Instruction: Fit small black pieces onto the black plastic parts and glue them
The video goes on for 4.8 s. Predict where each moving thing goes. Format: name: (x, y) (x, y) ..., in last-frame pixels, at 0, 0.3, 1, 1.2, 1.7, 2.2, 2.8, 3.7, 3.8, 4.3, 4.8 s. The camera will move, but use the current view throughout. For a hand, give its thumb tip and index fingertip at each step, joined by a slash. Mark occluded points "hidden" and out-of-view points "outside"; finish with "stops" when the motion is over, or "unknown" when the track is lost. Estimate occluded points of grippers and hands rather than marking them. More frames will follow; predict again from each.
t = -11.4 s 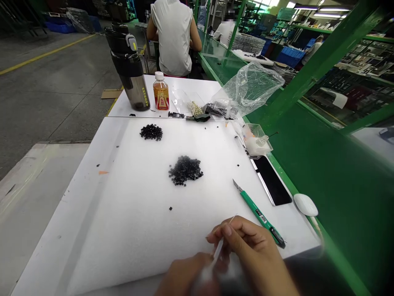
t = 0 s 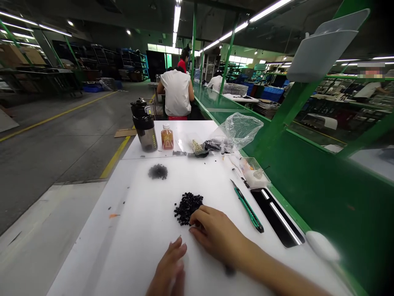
white glue bottle: hidden (179, 239) (179, 239) (179, 239) (179, 239) (179, 239) (179, 239) (181, 240) (185, 238) (276, 242) (273, 238)
black plastic chassis plate: (229, 268) (229, 268) (229, 268) (228, 248) (224, 250) (221, 249) (220, 248) (223, 250) stops
right hand: (196, 229)/(191, 226) (195, 224)/(192, 226) (259, 261)/(252, 257) (256, 255)/(252, 260) (253, 258)/(250, 263) (250, 275)/(231, 278) (243, 287)/(229, 281) (184, 250)/(176, 226) (189, 236)/(181, 225) (270, 219)/(280, 240) (258, 219)/(267, 242)

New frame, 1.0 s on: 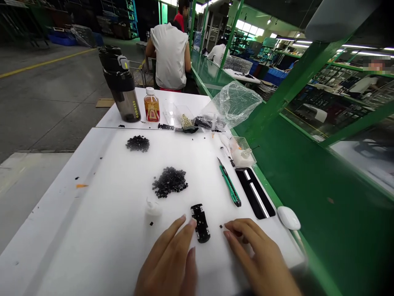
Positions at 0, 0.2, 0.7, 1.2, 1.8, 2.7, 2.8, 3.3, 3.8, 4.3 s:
white glue bottle: (153, 210) (153, 210) (153, 210) (153, 210) (153, 210) (151, 215) (153, 213) (249, 213) (249, 208) (246, 208)
right hand: (231, 232)/(225, 228) (229, 227)/(225, 230) (226, 229)/(222, 233) (221, 243)/(203, 245) (212, 255)/(200, 248) (157, 222)/(148, 199) (161, 209)/(153, 199) (249, 195)/(254, 214) (237, 195)/(242, 215) (236, 196)/(243, 217)

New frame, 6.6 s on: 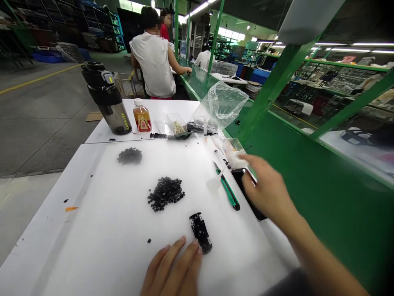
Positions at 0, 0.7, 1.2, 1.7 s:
thin metal rod: hidden (225, 227) (217, 227) (216, 225)
right hand: (247, 171)/(237, 156) (240, 206)/(238, 197) (228, 216)/(227, 206) (225, 212)/(224, 204)

